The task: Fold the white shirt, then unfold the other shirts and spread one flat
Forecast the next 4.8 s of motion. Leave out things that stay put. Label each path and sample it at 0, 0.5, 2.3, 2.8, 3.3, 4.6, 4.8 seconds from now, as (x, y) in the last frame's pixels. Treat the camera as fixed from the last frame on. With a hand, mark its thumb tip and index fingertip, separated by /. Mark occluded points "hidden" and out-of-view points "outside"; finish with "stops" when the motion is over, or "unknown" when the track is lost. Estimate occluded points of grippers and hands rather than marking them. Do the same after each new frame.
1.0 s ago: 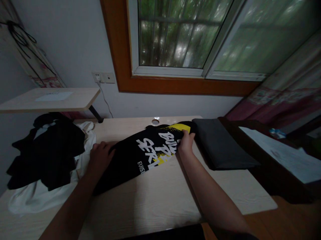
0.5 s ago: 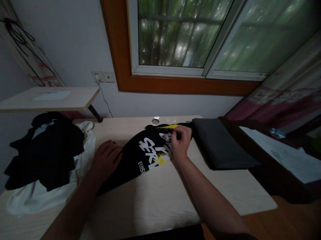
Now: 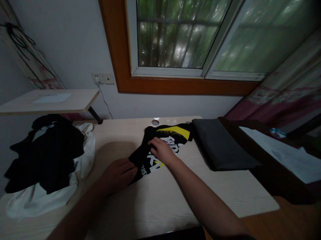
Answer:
black T-shirt with white and yellow print: (146, 152) (143, 159) (142, 155) (141, 156) (146, 155) (139, 153) (139, 153)
left hand: (133, 173)/(136, 173) (128, 160)/(135, 155) (109, 157)/(116, 166) (121, 160)/(125, 160) (125, 160)/(132, 150) (104, 145)/(101, 137) (118, 153)/(122, 149)
right hand: (153, 149)/(148, 145) (149, 156)/(145, 156) (169, 136)/(166, 134) (152, 148)/(151, 147) (188, 127)/(186, 128) (165, 136)/(162, 135) (151, 149)/(148, 146)

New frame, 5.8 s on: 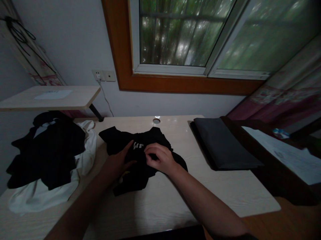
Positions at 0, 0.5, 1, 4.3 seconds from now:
black T-shirt with white and yellow print: (138, 157) (134, 157) (129, 158) hidden
left hand: (134, 161)/(131, 142) (118, 154)/(123, 149) (105, 157)/(106, 149) unknown
right hand: (148, 156)/(145, 156) (145, 154)/(143, 151) (150, 153)/(141, 147) (146, 149)/(138, 147)

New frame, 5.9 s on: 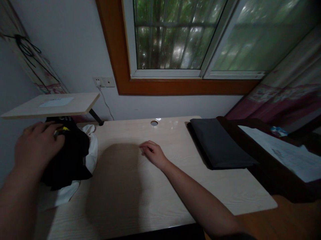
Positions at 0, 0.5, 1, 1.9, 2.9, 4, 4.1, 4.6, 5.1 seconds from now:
black T-shirt with white and yellow print: (68, 147) (60, 142) stops
gray shirt: (219, 143) (219, 143) (219, 143) (217, 141) (142, 152) (136, 153) (136, 153) (138, 153) (146, 150)
left hand: (62, 134)/(61, 125) (116, 143)/(120, 141) (118, 147)/(121, 146) (118, 146)/(120, 146) (119, 143)/(121, 141) (122, 149)/(118, 134) (128, 153)/(125, 139) (127, 152)/(127, 149) (122, 147)/(120, 140)
right hand: (144, 148)/(140, 149) (187, 130)/(187, 129) (200, 132)/(194, 130) (204, 134)/(190, 130) (155, 138)/(155, 141) (150, 144)/(146, 136) (149, 146)/(145, 137) (153, 140)/(148, 145) unknown

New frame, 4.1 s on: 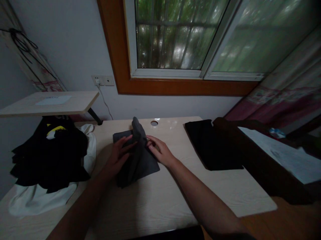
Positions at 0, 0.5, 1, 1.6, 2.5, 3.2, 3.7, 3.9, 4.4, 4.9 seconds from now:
gray shirt: (136, 155) (139, 154) (147, 151) (145, 150) (137, 149) (138, 150) (138, 150) (138, 150) (137, 149) (133, 150)
left hand: (128, 154)/(125, 139) (127, 153)/(127, 150) (122, 148)/(119, 141) (116, 144)/(112, 137) (131, 157)/(134, 149) (127, 154)/(134, 144) (127, 154)/(136, 144) (127, 153)/(134, 144) (120, 147)/(122, 144) (106, 141)/(105, 140)
right hand: (150, 147)/(146, 137) (154, 141)/(148, 146) unknown

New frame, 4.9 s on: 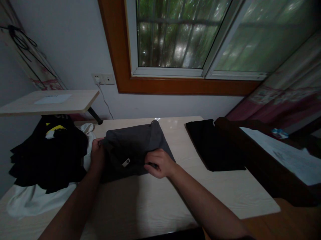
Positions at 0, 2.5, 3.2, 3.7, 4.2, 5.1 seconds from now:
gray shirt: (134, 151) (135, 154) (133, 153) (135, 155) (141, 149) (144, 159)
left hand: (106, 141)/(105, 139) (114, 150)/(113, 134) (104, 146)/(92, 132) (110, 145)/(111, 138) (132, 167)/(135, 158) (122, 158)/(131, 151)
right hand: (146, 165)/(147, 166) (158, 146)/(156, 150) (158, 147)/(154, 143) (157, 152)/(156, 153) (187, 131)/(184, 138) (156, 147)/(157, 146)

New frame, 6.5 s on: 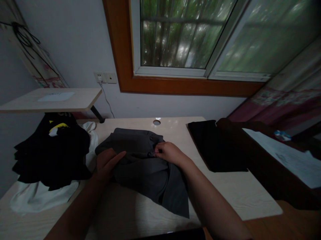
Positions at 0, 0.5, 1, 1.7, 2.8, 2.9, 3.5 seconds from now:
gray shirt: (146, 165) (150, 155) (155, 156) (162, 158) (155, 151) (154, 154) (144, 156)
left hand: (119, 159)/(125, 152) (125, 159)/(132, 151) (132, 155)/(137, 146) (134, 157)/(135, 142) (125, 146)/(125, 146) (121, 143)/(123, 144) (97, 137)/(104, 139)
right hand: (156, 155)/(157, 154) (169, 129)/(169, 131) unknown

